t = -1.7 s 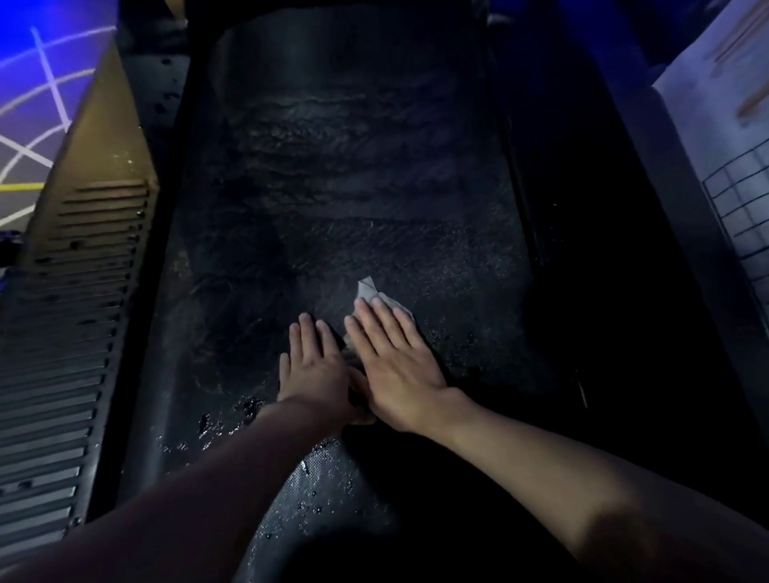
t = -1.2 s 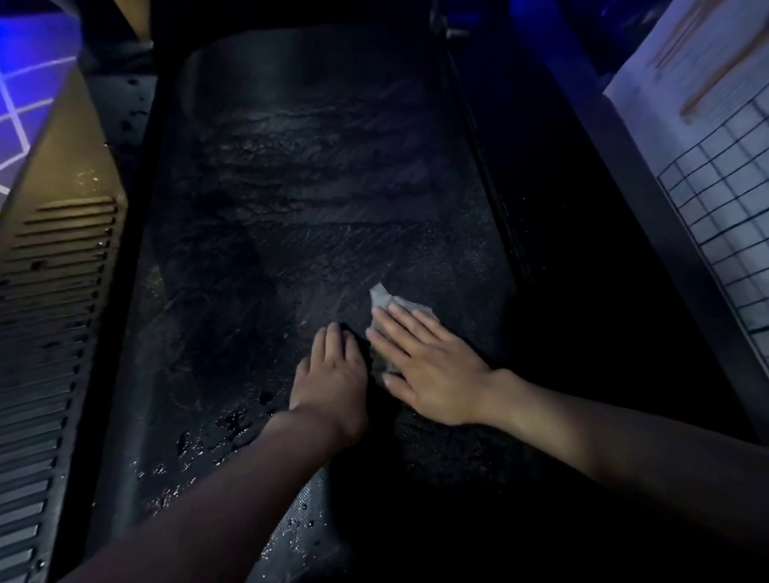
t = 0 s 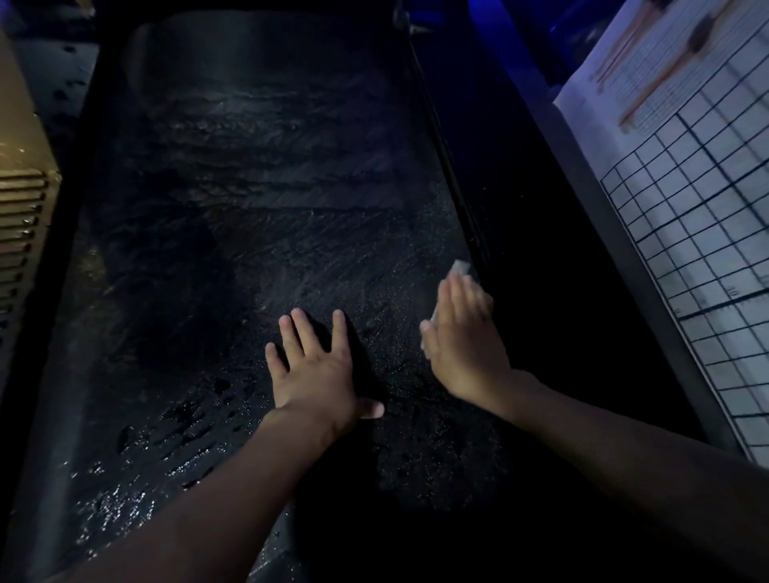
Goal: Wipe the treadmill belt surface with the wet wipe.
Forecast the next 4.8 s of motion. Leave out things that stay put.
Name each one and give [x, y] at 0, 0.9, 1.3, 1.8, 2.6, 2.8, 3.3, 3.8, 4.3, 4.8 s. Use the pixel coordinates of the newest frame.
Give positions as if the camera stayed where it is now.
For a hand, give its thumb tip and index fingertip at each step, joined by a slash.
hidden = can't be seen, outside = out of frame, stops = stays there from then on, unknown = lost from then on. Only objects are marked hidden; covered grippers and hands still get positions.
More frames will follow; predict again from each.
white wet wipe: [458, 279] [378, 312] [394, 291] [361, 294] [310, 298] [278, 310] [238, 330] [201, 340] [161, 342] [115, 347]
left hand: [385, 406]/[333, 304] [305, 427]/[275, 320] [295, 433]/[254, 335] [279, 438]/[218, 345] [238, 445]/[154, 363] [207, 471]/[154, 364] [191, 476]/[106, 381] [182, 476]/[77, 406] [174, 489]/[72, 415] [163, 518]/[103, 449]
right hand: [426, 318]/[448, 277] [371, 362]/[368, 312] [364, 343]/[369, 292] [337, 343]/[343, 292] [291, 350]/[292, 297] [272, 363]/[267, 309] [237, 383]/[226, 329] [203, 394]/[188, 339] [162, 400]/[145, 345] [111, 409]/[98, 351]

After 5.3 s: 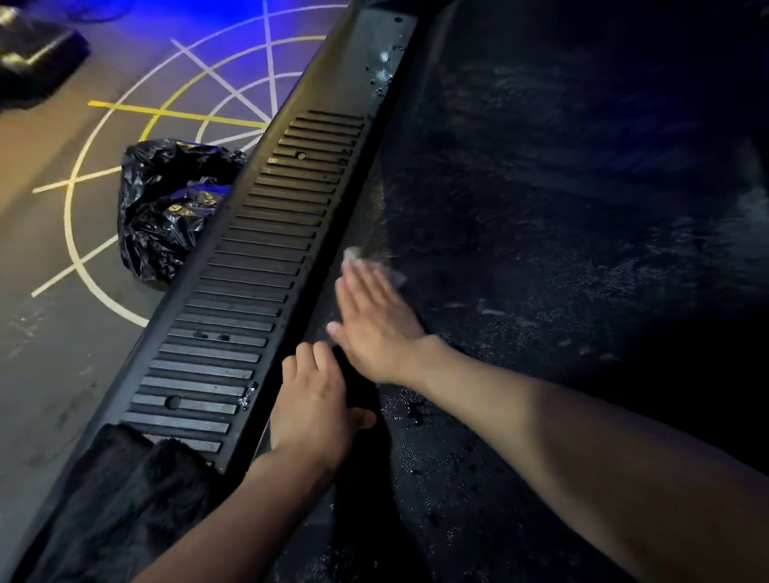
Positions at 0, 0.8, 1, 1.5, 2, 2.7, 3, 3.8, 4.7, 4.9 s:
white wet wipe: [365, 264] [352, 298] [342, 311] [360, 328] [403, 332] [476, 306] [495, 307] [552, 340] [713, 358] [700, 379]
left hand: [380, 402]/[335, 348] [373, 409]/[334, 359] [374, 407]/[334, 357] [383, 410]/[337, 348] [407, 441]/[336, 343] [430, 456]/[386, 334] [428, 456]/[402, 336] [481, 472]/[465, 341] [561, 496]/[551, 361] [563, 489]/[571, 372]
right hand: [334, 316]/[341, 268] [359, 343]/[346, 284] [365, 348]/[345, 298] [362, 385]/[346, 332] [393, 400]/[383, 340] [453, 363]/[452, 304] [462, 368]/[469, 308] [535, 402]/[529, 339] [664, 408]/[665, 349] [675, 437]/[666, 368]

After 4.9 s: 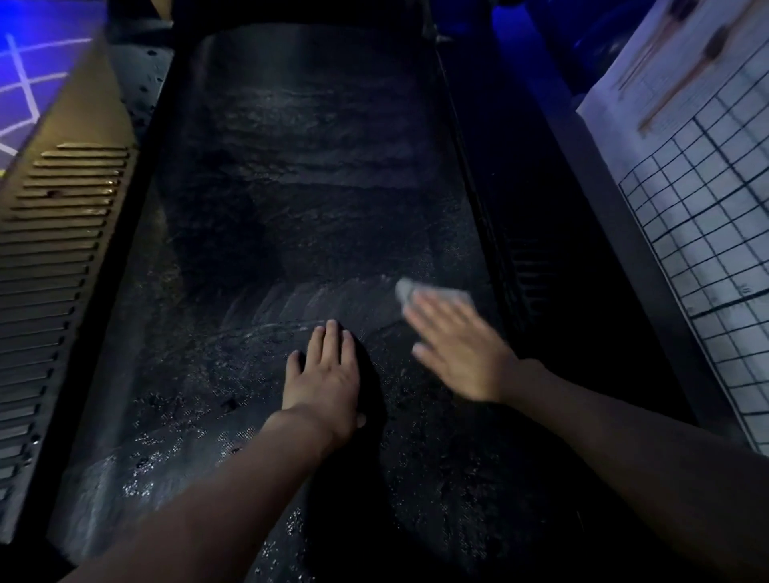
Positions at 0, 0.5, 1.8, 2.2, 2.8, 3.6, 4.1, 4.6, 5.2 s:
white wet wipe: [425, 296] [453, 319] [390, 353] [377, 330] [360, 314] [288, 335] [250, 373] [229, 365] [180, 376]
left hand: [363, 412]/[348, 321] [394, 434]/[363, 325] [339, 440]/[304, 337] [310, 446]/[270, 342] [283, 441]/[234, 351] [243, 448]/[186, 364] [219, 453]/[150, 383] [203, 459]/[126, 407] [184, 469]/[118, 408]
right hand: [416, 341]/[412, 297] [430, 366]/[438, 317] [380, 420]/[375, 360] [372, 385]/[367, 329] [342, 370]/[345, 316] [289, 390]/[282, 336] [253, 438]/[229, 382] [222, 440]/[207, 379] [181, 440]/[160, 389]

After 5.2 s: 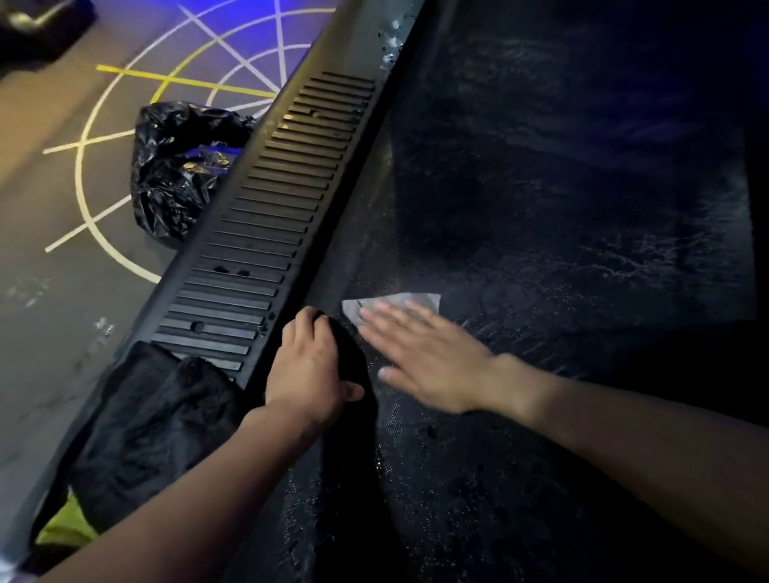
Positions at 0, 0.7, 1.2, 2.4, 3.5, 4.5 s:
white wet wipe: [387, 307] [369, 262] [389, 271] [583, 378] [635, 436] [527, 393]
left hand: [366, 389]/[329, 315] [364, 386]/[318, 323] [361, 389]/[301, 304] [535, 472]/[529, 355] [505, 500]/[510, 360] [421, 461]/[379, 350]
right hand: [379, 365]/[364, 312] [335, 310]/[339, 265] [370, 326]/[368, 277] [555, 444]/[563, 382] [592, 495]/[608, 424] [496, 459]/[503, 392]

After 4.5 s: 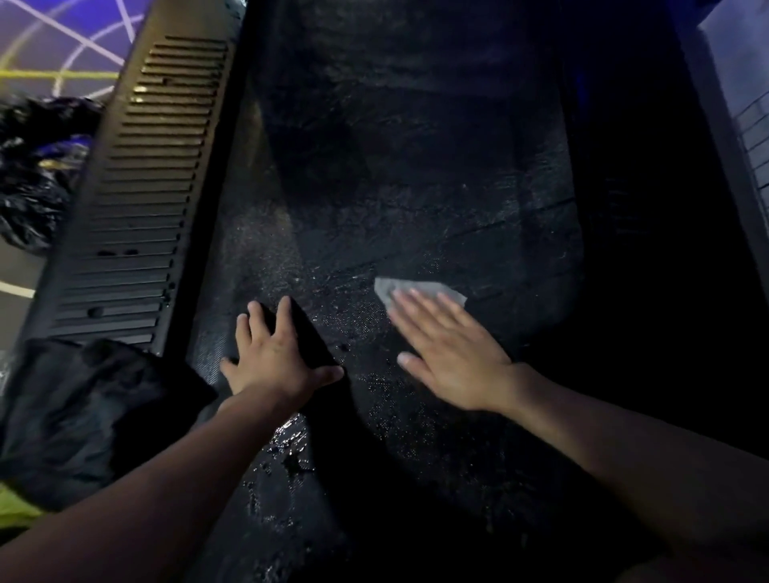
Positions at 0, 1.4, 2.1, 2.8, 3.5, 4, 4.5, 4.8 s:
white wet wipe: [412, 293] [280, 275] [229, 293] [385, 292] [473, 293] [503, 311] [549, 323] [548, 343]
left hand: [340, 373]/[284, 292] [270, 419]/[208, 337] [267, 421]/[208, 341] [308, 400]/[298, 310] [427, 422]/[409, 317] [434, 422]/[417, 320] [436, 422]/[417, 322] [483, 468]/[438, 345]
right hand: [397, 351]/[396, 299] [260, 334]/[254, 283] [247, 330]/[225, 291] [377, 358]/[380, 297] [465, 352]/[468, 295] [496, 368]/[501, 310] [514, 377]/[539, 323] [512, 400]/[535, 351]

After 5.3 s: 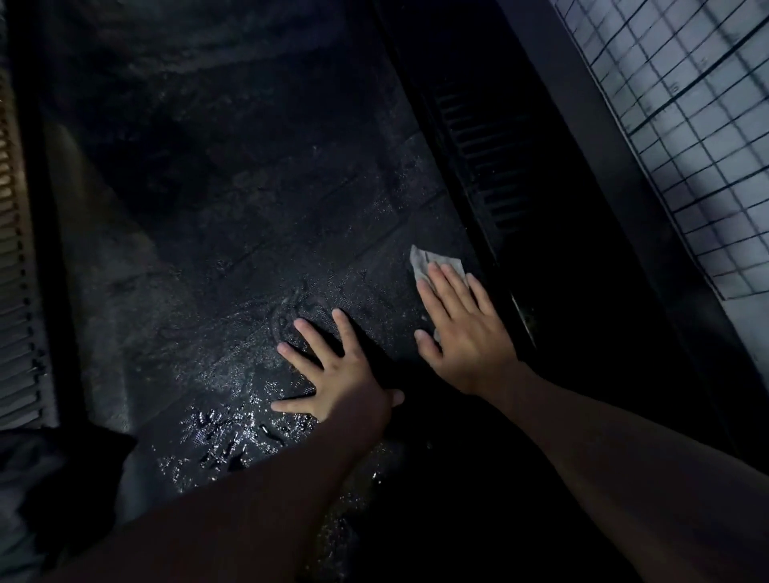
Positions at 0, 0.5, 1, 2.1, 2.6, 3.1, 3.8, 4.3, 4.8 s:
white wet wipe: [434, 267] [437, 269] [438, 276] [445, 294] [426, 289] [370, 324] [315, 337] [303, 317] [249, 376]
left hand: [402, 396]/[337, 306] [408, 424]/[351, 327] [407, 424]/[348, 329] [387, 439]/[338, 356] [370, 466]/[306, 367] [325, 465]/[276, 383] [326, 460]/[276, 383] [330, 464]/[272, 382] [289, 487]/[210, 406]
right hand: [420, 329]/[425, 279] [420, 325]/[427, 274] [420, 327]/[433, 275] [425, 340]/[443, 280] [411, 331]/[424, 273] [376, 371]/[373, 307] [321, 386]/[313, 321] [316, 360]/[308, 304] [278, 409]/[252, 359]

